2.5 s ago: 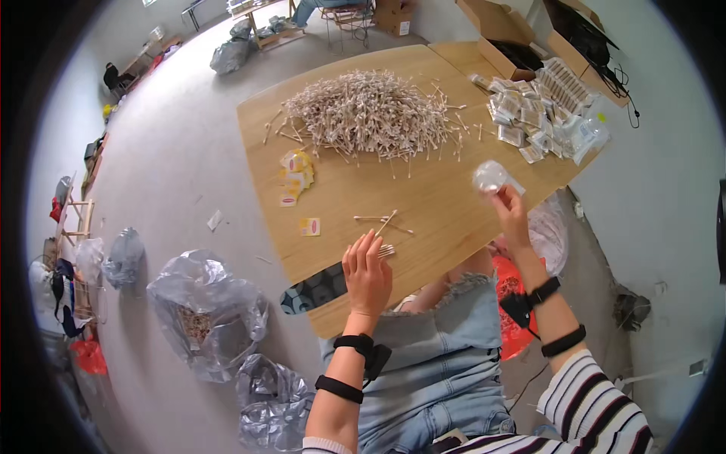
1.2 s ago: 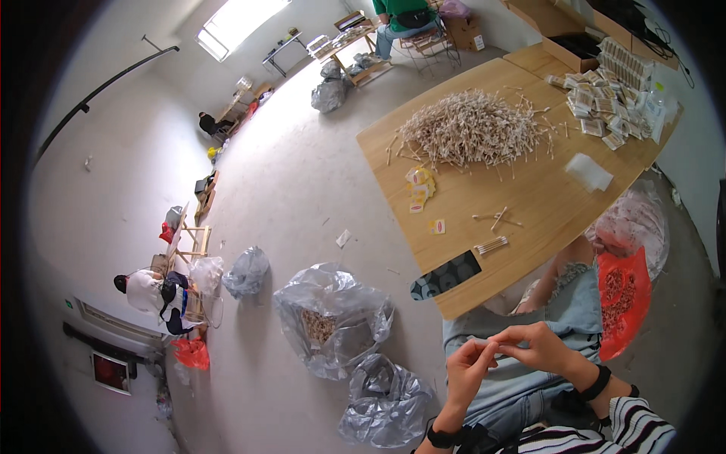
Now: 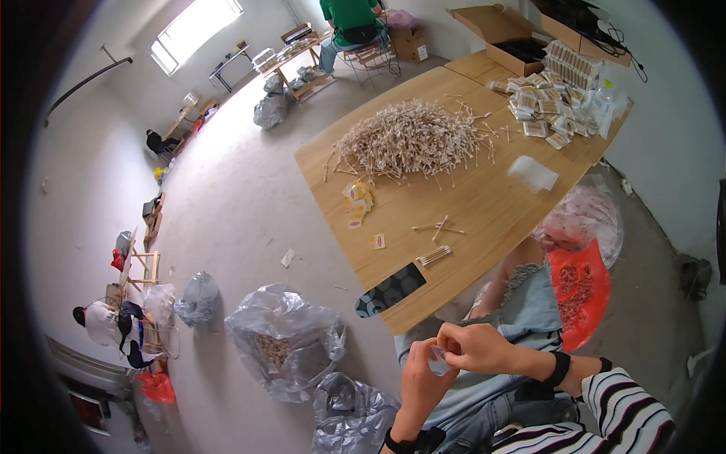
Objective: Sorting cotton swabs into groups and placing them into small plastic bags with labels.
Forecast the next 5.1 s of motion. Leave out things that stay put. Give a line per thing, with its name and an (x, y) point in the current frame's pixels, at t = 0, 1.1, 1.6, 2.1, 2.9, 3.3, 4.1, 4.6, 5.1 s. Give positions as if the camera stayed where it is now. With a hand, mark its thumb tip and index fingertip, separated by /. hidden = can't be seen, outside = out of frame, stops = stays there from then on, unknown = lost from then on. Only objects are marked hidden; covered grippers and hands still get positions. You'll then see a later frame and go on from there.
small clear plastic bag: (438, 361) (354, 298) (377, 298) (375, 297) stops
row of cotton swabs: (434, 255) (434, 255) (434, 255) (434, 255) (434, 255) (434, 255) (451, 249) (446, 235) (439, 251)
left hand: (455, 361)/(438, 338) (372, 313)/(358, 285) (386, 316)/(371, 279) (397, 311)/(374, 272) (376, 318)/(369, 283) (383, 316)/(363, 276) (448, 260)/(447, 252) (438, 246)/(439, 241) (468, 270)/(439, 247)
right hand: (445, 357)/(444, 345) (529, 306)/(553, 269) (524, 309)/(552, 274) (521, 310)/(551, 274) (522, 312)/(550, 276) (527, 311)/(552, 273) (527, 311)/(554, 274) (531, 309)/(550, 276) (476, 169)/(477, 151)

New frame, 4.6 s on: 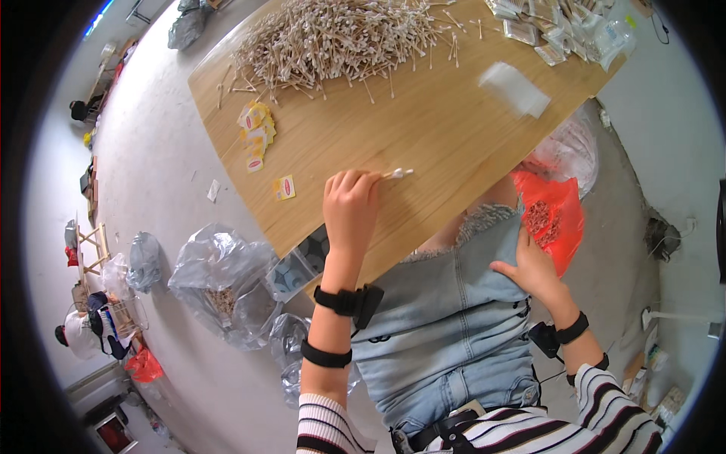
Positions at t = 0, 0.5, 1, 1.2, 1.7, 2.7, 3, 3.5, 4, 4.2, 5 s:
row of cotton swabs: (383, 176) (376, 197) (379, 202) (383, 203) (375, 203) (378, 201) (381, 204) (379, 202) (365, 179) (376, 200) (365, 177)
small bunch of cotton swabs: hidden hidden hidden (419, 55) (386, 149) (386, 178) (405, 136) hidden hidden hidden hidden
left hand: (374, 183)/(376, 176) (417, 214)/(376, 182) (423, 223)/(379, 192) (425, 223)/(383, 191) (419, 220)/(378, 189) (408, 206)/(358, 179) (414, 217)/(365, 188) (417, 217)/(357, 189) (413, 194)/(351, 162) (429, 222)/(366, 187) (412, 191)/(349, 158)
right hand: (496, 261)/(522, 221) (432, 71)/(435, 47) (394, 74)/(419, 56) (430, 61)/(434, 54) (418, 153)/(414, 146) (415, 169)/(408, 167) (429, 129)/(425, 125) (402, 165)/(394, 158) (416, 158)/(407, 155) stops

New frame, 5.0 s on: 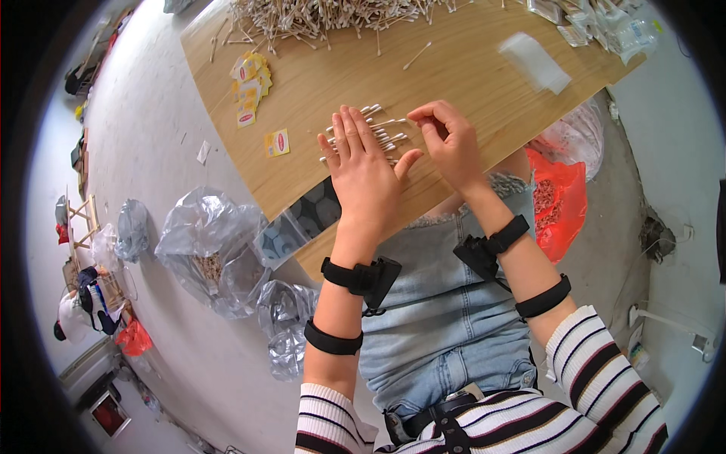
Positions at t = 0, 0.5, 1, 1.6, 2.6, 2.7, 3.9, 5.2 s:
row of cotton swabs: (368, 134) (381, 154) hidden hidden (368, 127) (368, 127) (366, 146) (374, 148)
left hand: (419, 153)/(350, 112) (430, 193)/(365, 143) unknown
right hand: (425, 120)/(415, 117) (425, 120)/(414, 116) (419, 124)/(412, 118) (388, 152)/(395, 142) (427, 146)/(433, 141) (429, 146)/(434, 141) (411, 168)/(413, 168) (603, 88)/(612, 79)

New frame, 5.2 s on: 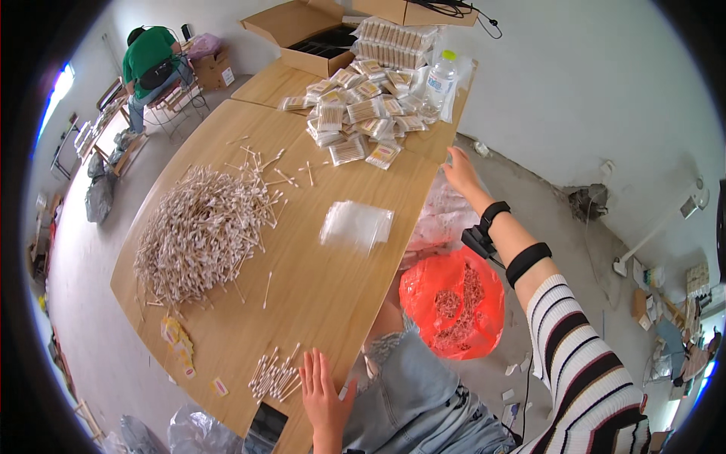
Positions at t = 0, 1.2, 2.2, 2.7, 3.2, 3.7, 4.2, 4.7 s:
white paper tissue: (449, 108) (455, 104) (480, 408) outside outside outside hidden outside
left hand: (350, 383)/(320, 356) (357, 395)/(323, 366) (366, 416)/(353, 364) outside outside outside unknown
right hand: (442, 165)/(445, 147) (463, 139)/(467, 113) (554, 355)/(518, 360) outside/(396, 453) outside outside outside (415, 412)/(400, 388)

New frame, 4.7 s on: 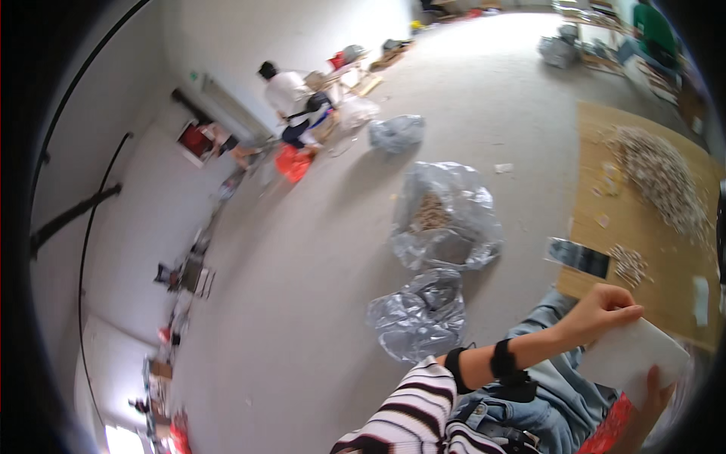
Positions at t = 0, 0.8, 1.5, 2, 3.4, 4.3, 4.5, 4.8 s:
white paper tissue: (633, 358) (660, 337) (655, 322) (667, 339) outside (641, 443) (649, 437) (654, 431)
left hand: (641, 311)/(636, 319) (649, 341)/(653, 335) (651, 313)/(656, 308) (658, 337)/(665, 324) unknown
right hand: (654, 365)/(660, 352) (650, 360)/(665, 337) (654, 357)/(678, 333) outside/(637, 451) unknown

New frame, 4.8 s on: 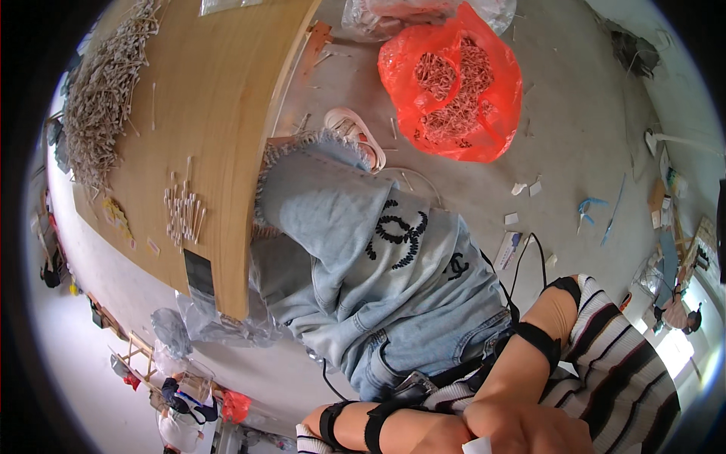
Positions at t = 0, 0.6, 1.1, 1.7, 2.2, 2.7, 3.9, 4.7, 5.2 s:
white paper tissue: (476, 446) outside outside outside outside (275, 359) (276, 332) (403, 453) outside
left hand: outside outside outside outside outside (254, 405)/(237, 386) (277, 382)/(244, 351) unknown

